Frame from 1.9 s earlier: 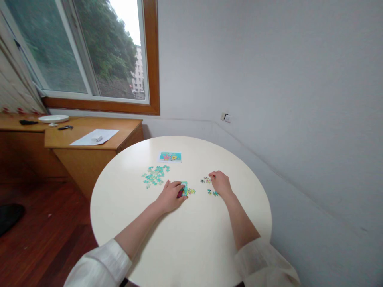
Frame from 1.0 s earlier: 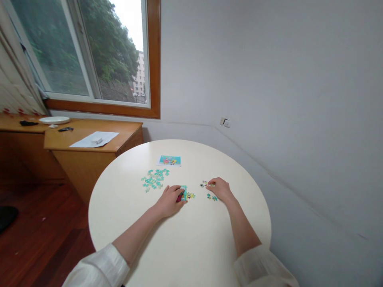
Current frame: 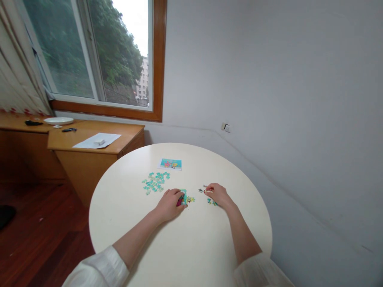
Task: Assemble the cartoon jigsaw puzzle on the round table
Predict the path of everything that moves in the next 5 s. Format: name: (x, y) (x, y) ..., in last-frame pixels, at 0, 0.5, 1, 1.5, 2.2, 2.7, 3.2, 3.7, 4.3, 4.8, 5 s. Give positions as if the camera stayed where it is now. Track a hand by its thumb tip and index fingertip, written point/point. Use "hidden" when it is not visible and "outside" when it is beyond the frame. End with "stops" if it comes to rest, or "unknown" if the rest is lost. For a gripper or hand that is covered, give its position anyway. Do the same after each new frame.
yellow and brown jigsaw piece: (206, 191) (203, 189) (191, 202) stops
right hand: (206, 193)/(206, 192) (200, 188)/(202, 188) (191, 204)/(190, 201) (190, 205)/(188, 203) (189, 204)/(190, 201) (190, 203)/(190, 201) (191, 203)/(192, 202) (201, 187)/(204, 189) (208, 186)/(205, 183) (209, 190)/(206, 191) (211, 196)/(208, 195)

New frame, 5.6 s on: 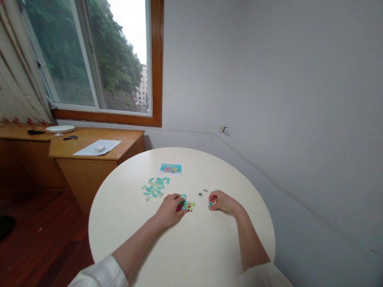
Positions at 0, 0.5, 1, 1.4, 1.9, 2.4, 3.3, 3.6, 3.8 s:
teal jigsaw piece: (211, 204) (207, 194) (202, 193) (201, 194) (198, 197) (197, 198) (193, 205) stops
right hand: (211, 209)/(210, 203) (205, 198)/(206, 197) (204, 193)/(200, 191) (201, 195)/(199, 194) (198, 198)/(197, 198) (196, 196)/(194, 196) (190, 204)/(191, 204) (190, 206)/(190, 206) (191, 205)/(189, 207)

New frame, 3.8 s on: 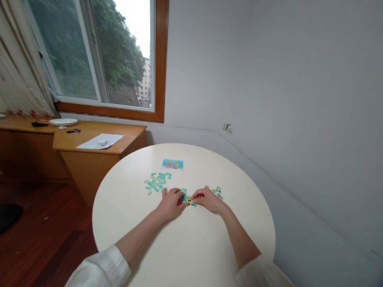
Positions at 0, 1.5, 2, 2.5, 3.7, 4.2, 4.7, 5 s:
left hand: (186, 204)/(186, 197) (185, 204)/(186, 196) (185, 204)/(186, 196) (185, 204)/(186, 195) (181, 199)/(186, 196) stops
right hand: (193, 201)/(191, 202) (195, 199)/(195, 199) (196, 199)/(196, 200) (197, 198)/(196, 198) (197, 197)/(197, 198) (204, 190)/(201, 190) (215, 189)/(210, 187) (214, 187)/(208, 187)

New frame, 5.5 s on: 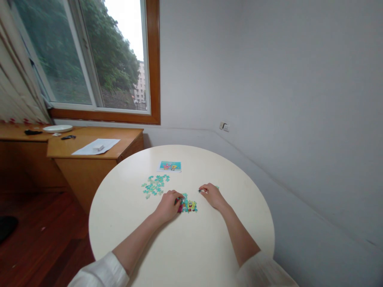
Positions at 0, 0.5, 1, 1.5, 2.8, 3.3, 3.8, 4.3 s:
dark-patterned jigsaw piece: (200, 191) (201, 191) (198, 191) (195, 193) (190, 200) (188, 206) (185, 206) (185, 207)
right hand: (202, 192)/(199, 190) (200, 193)/(200, 192) (197, 192)/(194, 191) (193, 191)/(190, 190) (189, 198)/(189, 198) (186, 206)/(190, 204) (185, 207)/(185, 205) (183, 211)/(184, 209)

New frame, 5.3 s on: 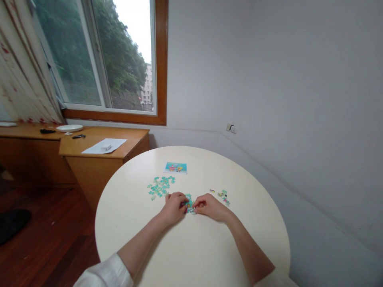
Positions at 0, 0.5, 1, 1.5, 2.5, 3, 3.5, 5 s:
dark-patterned jigsaw piece: (194, 210) (206, 199) stops
left hand: (185, 206)/(189, 204) (186, 205)/(189, 203) (184, 204)/(187, 206) (184, 204)/(186, 206) (182, 202)/(184, 204) (184, 204)/(183, 207) (183, 197)/(185, 201) (180, 199)/(185, 201)
right hand: (193, 212)/(192, 211) (205, 196)/(203, 198) (205, 200)/(205, 200) (220, 189)/(217, 187) (213, 191)/(213, 192) (212, 191)/(211, 191) (210, 191)/(207, 192) (213, 188)/(208, 186)

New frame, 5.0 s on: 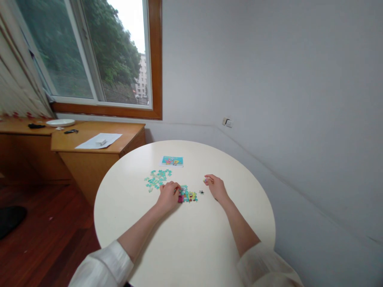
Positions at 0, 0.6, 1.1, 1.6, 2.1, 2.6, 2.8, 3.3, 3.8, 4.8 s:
pale pink jigsaw piece: (205, 180) (223, 177) (207, 182) (206, 184) (206, 184) (206, 184) (206, 184) (206, 184) (206, 184) hidden
right hand: (208, 179)/(203, 177) (223, 176)/(220, 174) (207, 181)/(205, 181) (213, 185)/(214, 184) (213, 185)/(215, 185) (213, 185)/(214, 184) (213, 185)/(213, 183) (212, 183)/(209, 182) (208, 184)/(206, 181) (208, 183)/(207, 183)

